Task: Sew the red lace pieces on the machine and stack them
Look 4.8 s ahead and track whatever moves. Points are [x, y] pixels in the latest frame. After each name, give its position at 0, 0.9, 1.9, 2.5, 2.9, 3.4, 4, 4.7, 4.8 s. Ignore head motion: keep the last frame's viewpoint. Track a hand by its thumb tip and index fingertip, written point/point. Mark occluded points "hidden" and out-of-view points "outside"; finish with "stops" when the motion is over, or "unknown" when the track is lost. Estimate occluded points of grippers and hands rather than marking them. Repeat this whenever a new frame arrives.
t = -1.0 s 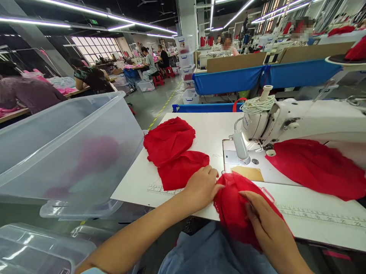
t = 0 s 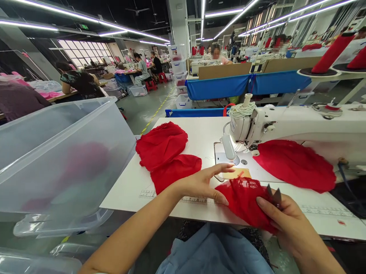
red lace fabric piece: [247, 201] [246, 186] [236, 182] [239, 178] [232, 179] [235, 178] stops
metal thread snips: [275, 201] [277, 172] [255, 178] [266, 189] [259, 184] [262, 182] [266, 183] [265, 186] [261, 192]
left hand: [232, 208]/[237, 170] [245, 169]/[245, 176] [241, 167]/[240, 166] [236, 162]/[238, 162] [232, 162]/[237, 165] [239, 165]/[237, 162] [235, 161]/[236, 161] [240, 166]/[240, 165] [242, 167]/[241, 164]
right hand: [256, 195]/[253, 202] [267, 168]/[266, 165] [250, 171]/[249, 168] [252, 181]/[254, 180] [249, 176]/[249, 172] [253, 174]/[254, 170] [256, 174]/[257, 171] [253, 175]/[253, 173] [248, 180]/[246, 179]

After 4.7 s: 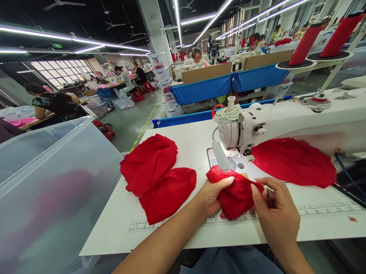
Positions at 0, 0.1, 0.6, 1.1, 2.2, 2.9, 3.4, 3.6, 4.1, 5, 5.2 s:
red lace fabric piece: [235, 193] [235, 194] [238, 193] [230, 214] [237, 223] [234, 218] [230, 212] [231, 214] [229, 205] [235, 214] [244, 219]
metal thread snips: [269, 199] [265, 208] [248, 213] [261, 234] [262, 226] [265, 249] [253, 239] [264, 228] [262, 219] [258, 204] [254, 202]
left hand: [237, 179]/[237, 175] [239, 181]/[238, 174] [234, 175]/[242, 181] [233, 212]/[235, 211] [226, 213]/[234, 221] [238, 217]/[229, 210] [228, 213]/[222, 205] [238, 223]/[228, 210] [231, 202]/[228, 204] [231, 195]/[228, 208] [227, 194]/[228, 204]
right hand: [253, 186]/[252, 183] [248, 194]/[247, 193] [234, 206]/[235, 196] [245, 220]/[239, 217] [244, 215]/[240, 219] [244, 229]/[242, 228] [238, 226]/[241, 223] [246, 220]/[248, 208] [238, 223]/[235, 218] [240, 208]/[242, 207] [245, 204]/[243, 203]

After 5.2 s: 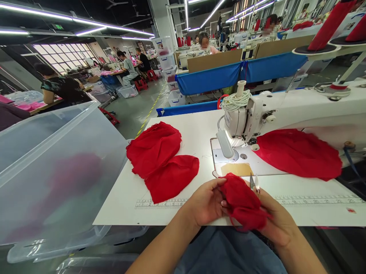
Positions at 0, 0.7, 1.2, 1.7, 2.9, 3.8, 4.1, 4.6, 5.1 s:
red lace fabric piece: [243, 202] [238, 182] [237, 184] [228, 180] [230, 179] [228, 185] [237, 185] [237, 186] [230, 184]
metal thread snips: [255, 187] [270, 184] [262, 180] [249, 176] [248, 180] [246, 177] [259, 172] [255, 171] [241, 180]
left hand: [228, 179]/[229, 188] [222, 172]/[231, 177] [227, 167]/[232, 167] [225, 157]/[218, 162] [226, 157]/[220, 164] [232, 163]/[225, 170] [235, 169]/[229, 171] [234, 167]/[228, 173] [231, 167]/[226, 172]
right hand: [246, 188]/[244, 189] [247, 176]/[247, 177] [244, 172]/[243, 174] [234, 175]/[233, 174] [237, 171]/[233, 173] [229, 172]/[229, 177] [240, 168]/[243, 175] [245, 171]/[247, 167] [236, 181]/[228, 169]

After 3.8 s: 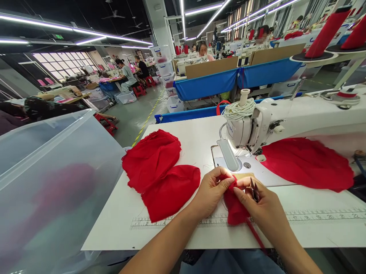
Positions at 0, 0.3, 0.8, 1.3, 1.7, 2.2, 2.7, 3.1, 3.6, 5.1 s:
red lace fabric piece: [235, 202] [245, 202] [245, 203] [237, 201] [235, 201] [235, 201] [234, 201] [234, 203] [241, 204] [246, 211]
metal thread snips: [254, 192] [269, 187] [262, 185] [242, 191] [239, 191] [238, 191] [239, 191] [239, 191] [261, 187] hidden
left hand: [239, 177]/[231, 184] [242, 184]/[235, 185] [241, 182]/[234, 187] [237, 181]/[232, 185] [238, 181]/[233, 186] [238, 181]/[231, 187] [238, 182]/[233, 188] [240, 184]/[237, 190] [240, 184]/[234, 190] [244, 190]/[236, 194]
right hand: [235, 187]/[235, 191] [248, 183]/[251, 189] [253, 185]/[254, 179] [243, 196]/[234, 182] [243, 198]/[233, 180] [244, 199]/[233, 180] [243, 198]/[234, 184] [242, 196]/[238, 185] [263, 191]/[259, 176] [249, 189]/[248, 190]

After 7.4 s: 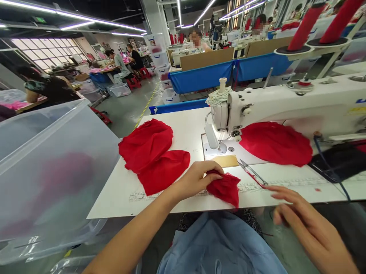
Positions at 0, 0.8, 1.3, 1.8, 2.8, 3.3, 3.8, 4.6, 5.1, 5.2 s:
red lace fabric piece: [224, 188] [223, 196] [234, 201] [247, 208] [245, 216] [219, 202] [223, 200] [221, 195] [223, 198] [224, 199]
left hand: [221, 176]/[224, 178] [218, 182]/[217, 180] [223, 179]/[221, 182] [234, 183]/[235, 183] [245, 201]/[244, 199] [218, 184]/[219, 188] [231, 188]/[222, 179] [209, 177]/[209, 187] [213, 181]/[214, 182] [220, 180]/[219, 179]
right hand: [270, 203]/[260, 192] [257, 178]/[257, 192] [270, 186]/[275, 209] [291, 208]/[296, 231] [281, 186]/[282, 212] unknown

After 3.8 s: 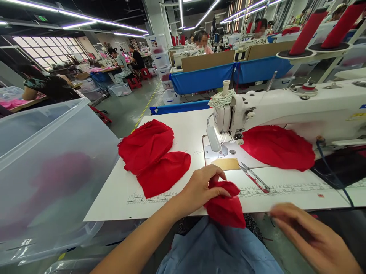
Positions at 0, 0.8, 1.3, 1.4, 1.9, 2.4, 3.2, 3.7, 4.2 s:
red lace fabric piece: [225, 205] [224, 200] [225, 202] [227, 203] [231, 197] [225, 194] [227, 185] [224, 189] [232, 197]
left hand: [234, 192]/[224, 182] [212, 180]/[211, 191] [215, 184]/[216, 185] [222, 183]/[221, 182] [231, 176]/[225, 179] [232, 177]/[224, 174] [220, 190]/[231, 176] [217, 184]/[231, 166] [221, 167]/[223, 177]

